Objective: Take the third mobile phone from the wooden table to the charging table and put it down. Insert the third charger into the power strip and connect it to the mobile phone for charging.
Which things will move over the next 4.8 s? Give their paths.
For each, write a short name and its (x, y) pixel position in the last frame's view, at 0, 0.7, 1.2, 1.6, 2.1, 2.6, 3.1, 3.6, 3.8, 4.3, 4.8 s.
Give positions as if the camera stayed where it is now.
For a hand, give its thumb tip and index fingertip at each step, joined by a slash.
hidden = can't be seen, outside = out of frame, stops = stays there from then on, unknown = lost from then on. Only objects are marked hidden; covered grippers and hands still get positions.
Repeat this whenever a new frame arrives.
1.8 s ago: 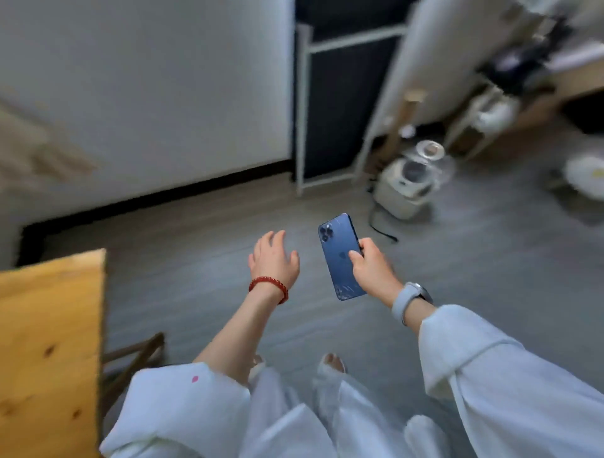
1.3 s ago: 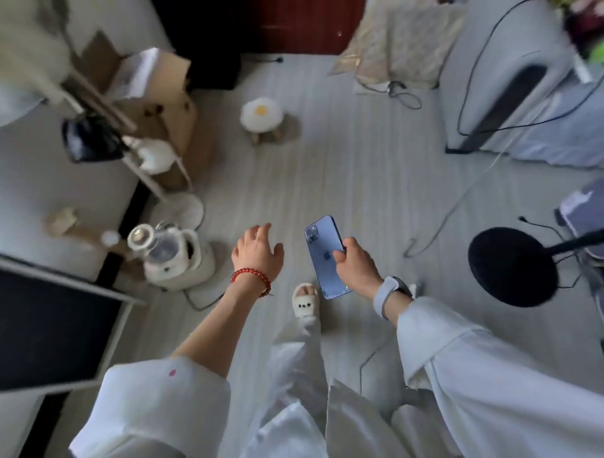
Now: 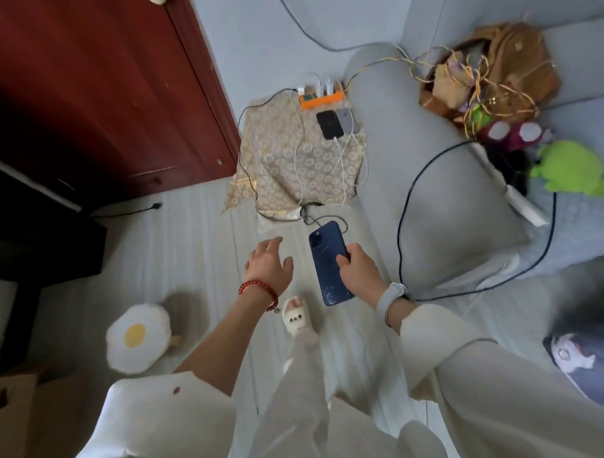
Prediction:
blue smartphone: (331, 263) (317, 126) (322, 128) (307, 128) stops
small white charger plug: (301, 92) (301, 92) (301, 92) (301, 92) (301, 92) (301, 92) (302, 91) (300, 100) (297, 99) (301, 82) (311, 79)
black multi-head charging cable: (240, 151) (240, 151) (240, 151) (240, 151) (240, 151) (240, 151) (252, 157) (249, 173) (250, 176) (253, 162) (276, 153)
white charging cable: (296, 156) (296, 156) (296, 156) (281, 156) (311, 150) (342, 142) (324, 123) stops
left hand: (289, 257)/(279, 237) (284, 130)/(279, 126) (304, 141)/(299, 141) (278, 137)/(277, 140) (290, 136)/(298, 134) (284, 112)/(284, 107) (292, 101)/(297, 89) (281, 108)/(281, 105) (285, 111)/(282, 110) (283, 80)/(285, 82) (285, 83)/(285, 86)
right hand: (339, 255)/(343, 255) (321, 123)/(322, 123) (327, 125)/(327, 127) (313, 126)/(313, 129) (296, 102)/(289, 100) (332, 110)/(327, 112) (325, 92)/(319, 95) (315, 73)/(313, 76) (309, 72)/(309, 76) (301, 89)/(292, 86) (308, 84)/(304, 81)

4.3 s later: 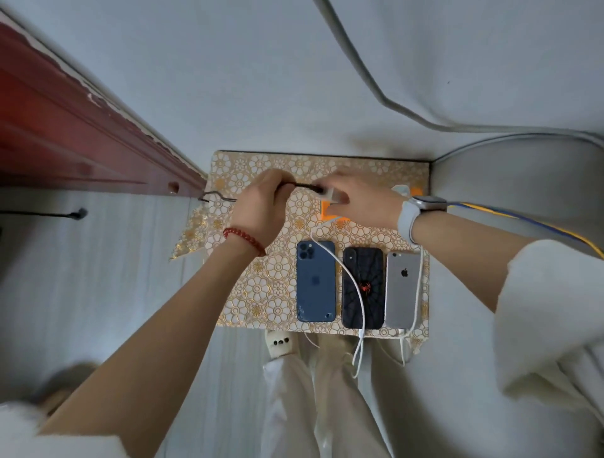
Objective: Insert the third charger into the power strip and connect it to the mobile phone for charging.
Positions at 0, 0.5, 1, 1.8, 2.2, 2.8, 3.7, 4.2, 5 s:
small white charger plug: (329, 194) (361, 176) (353, 192) (350, 201) stops
black multi-head charging cable: (231, 199) (275, 187) (272, 176) (279, 174) (270, 176) (248, 222) (244, 280) (247, 236) (318, 204)
orange power strip: (359, 210) (359, 210) (370, 208) (372, 204) (371, 204) (373, 207) (374, 238) stops
left hand: (285, 182)/(290, 182) (288, 187)/(289, 184) (280, 182)/(282, 172) (283, 177)/(284, 172) (273, 175)/(275, 172) (245, 238)/(247, 237) (178, 343)/(181, 345) (179, 327)/(193, 335) (283, 350)/(297, 351)
right hand: (324, 209)/(310, 182) (349, 192)/(342, 170) (353, 194)/(350, 183) (349, 205)/(351, 187) (343, 200)/(348, 192) (345, 205)/(351, 192) (286, 346)/(274, 323) (251, 347)/(258, 304) (298, 298)/(288, 299)

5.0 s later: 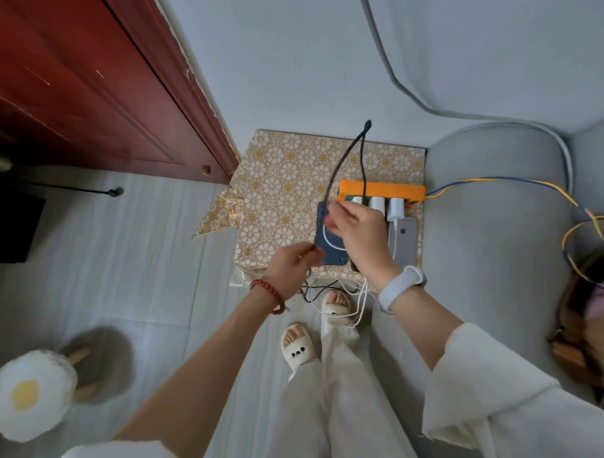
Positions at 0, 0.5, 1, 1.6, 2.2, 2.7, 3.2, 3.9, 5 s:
black multi-head charging cable: (330, 187) (293, 181) (288, 169) (297, 177) (293, 187) (264, 208) (202, 271) (191, 277) (176, 286)
orange power strip: (382, 192) (381, 189) (378, 175) (377, 178) (381, 166) stops
left hand: (314, 252)/(324, 254) (301, 200)/(310, 203) (307, 197)/(316, 200) (316, 200)/(324, 204) (305, 208)/(316, 208) (228, 210)/(251, 208) (177, 248)/(188, 248) (230, 271)/(244, 275) (205, 297)/(172, 287)
right hand: (331, 204)/(322, 210) (369, 210)/(376, 183) (391, 156)/(385, 162) (399, 172)/(401, 161) (383, 212)/(377, 191) (327, 274)/(331, 292) (349, 313)/(344, 325) (301, 309)/(297, 321) (325, 314)/(319, 317)

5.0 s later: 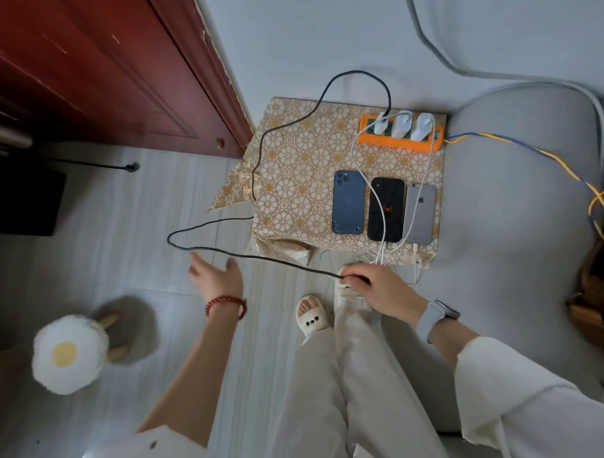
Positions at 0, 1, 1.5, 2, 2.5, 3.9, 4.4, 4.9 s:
black multi-head charging cable: (203, 248) (296, 269) (296, 283) (352, 255) (337, 267) (345, 254) (348, 248) (350, 250)
left hand: (229, 260)/(198, 251) (286, 268)/(288, 269) (277, 279)/(282, 279) (344, 228)/(342, 215) (307, 279)/(295, 275) (340, 206)/(341, 206) (345, 204)/(347, 206) (344, 207)/(346, 209)
right hand: (345, 276)/(338, 280) (383, 242)/(383, 241) (391, 218)/(385, 217) (349, 244)/(346, 243) (365, 275)/(362, 291) (363, 235)/(352, 243) (356, 230)/(348, 239) (357, 232)/(353, 243)

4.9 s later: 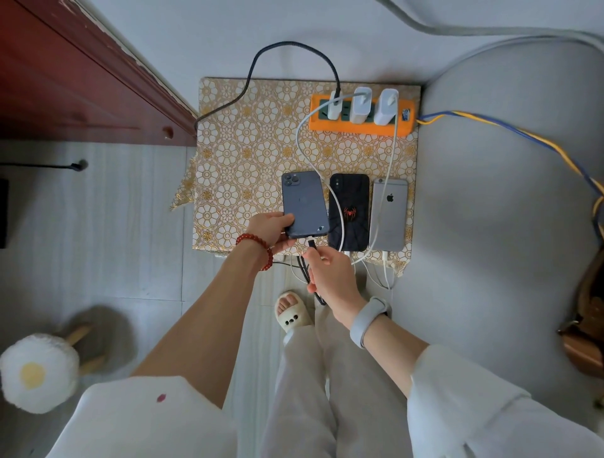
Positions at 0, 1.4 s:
black multi-head charging cable: (303, 269) (300, 296)
left hand: (293, 217)/(296, 219) (293, 240)/(276, 208)
right hand: (308, 251)/(303, 265) (334, 251)/(341, 218)

